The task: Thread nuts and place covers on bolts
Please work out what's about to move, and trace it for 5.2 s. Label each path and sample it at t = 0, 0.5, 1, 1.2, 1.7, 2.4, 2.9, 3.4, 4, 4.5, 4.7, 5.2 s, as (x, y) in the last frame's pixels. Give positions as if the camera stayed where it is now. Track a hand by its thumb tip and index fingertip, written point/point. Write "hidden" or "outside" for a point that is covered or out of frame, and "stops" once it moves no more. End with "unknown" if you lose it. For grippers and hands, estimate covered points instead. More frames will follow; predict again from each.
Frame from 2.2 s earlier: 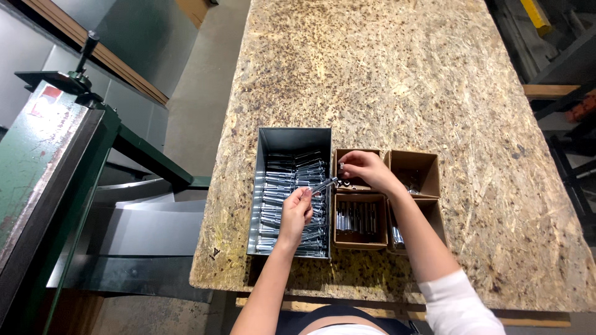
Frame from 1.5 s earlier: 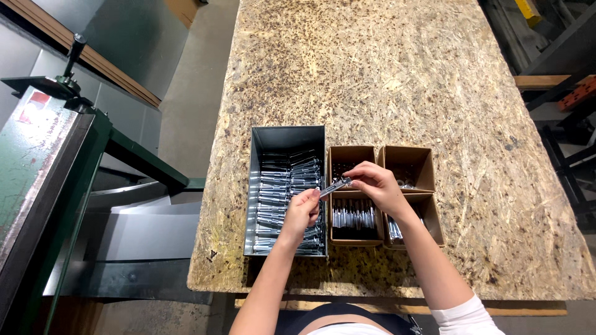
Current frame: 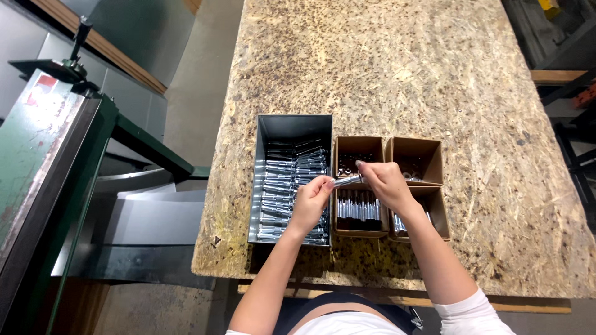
silver bolt with sleeve and washer: (345, 181) (330, 177) (322, 181) (307, 195) hidden hidden hidden hidden hidden hidden hidden hidden
small steel nut: (360, 177) (346, 173) hidden hidden hidden hidden hidden hidden hidden hidden hidden hidden
long silver bolt: hidden hidden hidden hidden hidden hidden (390, 180) (321, 175) (322, 184) (334, 185) stops
silver metal sleeve: hidden hidden hidden hidden hidden hidden hidden hidden (359, 185) (368, 172) (366, 172) (339, 183)
left hand: (332, 182)/(339, 188) (319, 175)/(325, 185) (322, 191)/(325, 182) (308, 201)/(310, 199) (308, 211)/(316, 209) (311, 193)/(318, 191) (352, 189)/(357, 182) (304, 182)/(312, 189) (306, 189)/(313, 195) (314, 190)/(323, 195) (314, 189)/(322, 195) (325, 189)/(331, 193)
right hand: (362, 166)/(365, 180) (347, 167)/(347, 173) (329, 174)/(338, 183) (350, 172)/(355, 185) (400, 173)/(402, 178) (397, 212)/(405, 212) (391, 180)/(392, 173) (350, 204)/(358, 209) (352, 198)/(361, 201) (372, 174)/(376, 161) (371, 173)/(375, 161) (350, 182)/(345, 165)

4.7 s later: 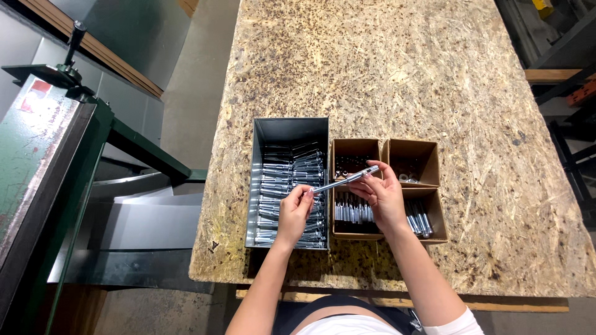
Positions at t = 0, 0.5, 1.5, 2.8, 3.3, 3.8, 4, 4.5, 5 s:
long silver bolt: (330, 186) (332, 186) (330, 192) (342, 178) (322, 176) (318, 179) (318, 180) (327, 179) (331, 181)
silver metal sleeve: (362, 173) (335, 185) (332, 191) (343, 178) (323, 175) (318, 179) (318, 180) (327, 179) (331, 181)
flat steel washer: hidden hidden hidden (360, 167) (334, 169) (329, 173) (329, 175) (338, 174) (341, 176)
left hand: (310, 191)/(318, 196) (321, 191)/(328, 195) (315, 196)/(322, 201) (329, 185)/(333, 190) (309, 184)/(318, 188) (304, 188)/(312, 191) (303, 188)/(311, 191) (312, 186)/(319, 190) (316, 187)/(325, 193)
right hand: (367, 175)/(371, 162) (345, 183)/(341, 167) (390, 171)/(392, 168) (366, 171)/(366, 161) (353, 164)/(347, 144) (336, 176)/(333, 167) (343, 164)/(343, 162) (349, 166)/(346, 155) (346, 176)/(344, 167)

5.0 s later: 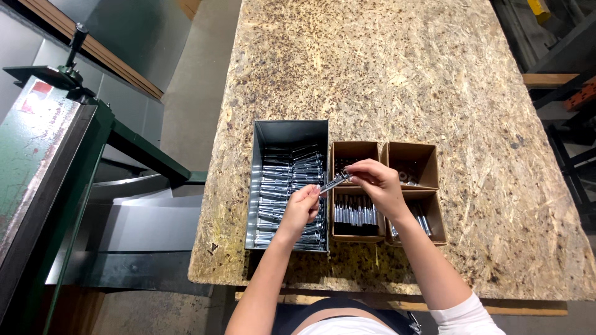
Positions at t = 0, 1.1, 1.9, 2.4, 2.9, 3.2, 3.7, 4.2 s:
small steel nut: (346, 174) (353, 176) (353, 178) (354, 178) (356, 181) (351, 178) (348, 180) (341, 180)
left hand: (317, 189)/(326, 195) (321, 190)/(328, 195) (319, 189)/(328, 199) (320, 189)/(328, 200) (321, 190)/(327, 197) (317, 188)/(326, 198) (312, 185)/(320, 195) (306, 185)/(314, 192)
right hand: (348, 178)/(346, 169) (353, 172)/(351, 175) (356, 181)/(351, 174) (355, 179)/(352, 172) (355, 174)/(358, 187) (358, 178)/(352, 166) (347, 172)/(348, 186) (339, 180)/(340, 183)

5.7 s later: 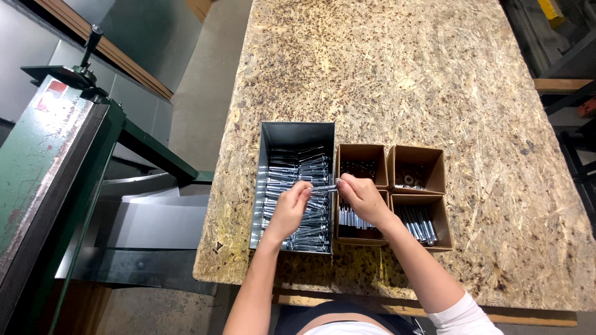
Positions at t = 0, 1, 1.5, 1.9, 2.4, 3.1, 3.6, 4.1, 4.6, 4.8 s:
long silver bolt: (323, 189) (311, 185) hidden hidden hidden hidden hidden hidden hidden hidden
long silver bolt: hidden hidden hidden hidden hidden hidden (402, 194) (331, 186) (321, 191) (319, 193)
left hand: (309, 189)/(316, 193) (309, 190)/(311, 189) (313, 191)/(309, 183) (312, 185)/(305, 183) (319, 198)/(322, 200) (328, 200)/(329, 204) (341, 204)/(344, 201) (320, 193)/(326, 198) (309, 196)/(316, 201) (308, 198)/(315, 202)
right hand: (340, 181)/(346, 195) (390, 177)/(386, 193) (395, 187)/(391, 200) (393, 194)/(393, 191) (398, 225)/(403, 223) (395, 224)/(399, 227) (405, 195)/(405, 188) (359, 193)/(352, 193) (340, 213)/(357, 213) (351, 206)/(361, 207)

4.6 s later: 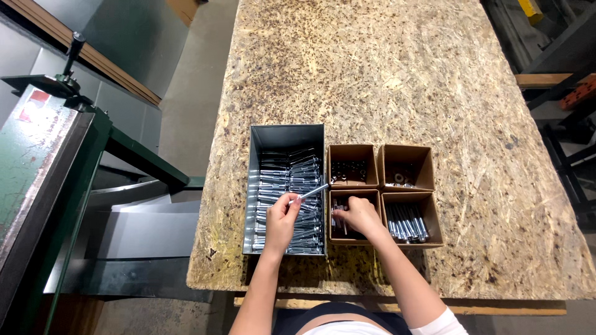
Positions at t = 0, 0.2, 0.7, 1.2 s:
long silver bolt: (310, 194) (309, 196) (322, 196) (324, 198)
silver metal sleeve: hidden hidden (348, 189) (329, 196)
left hand: (299, 199)/(306, 203) (298, 200)/(305, 204) (306, 201)/(313, 206) (316, 204)/(320, 205)
right hand: (331, 214)/(349, 214) (342, 206)/(351, 208) (363, 184)/(358, 181) (352, 183)/(346, 180)

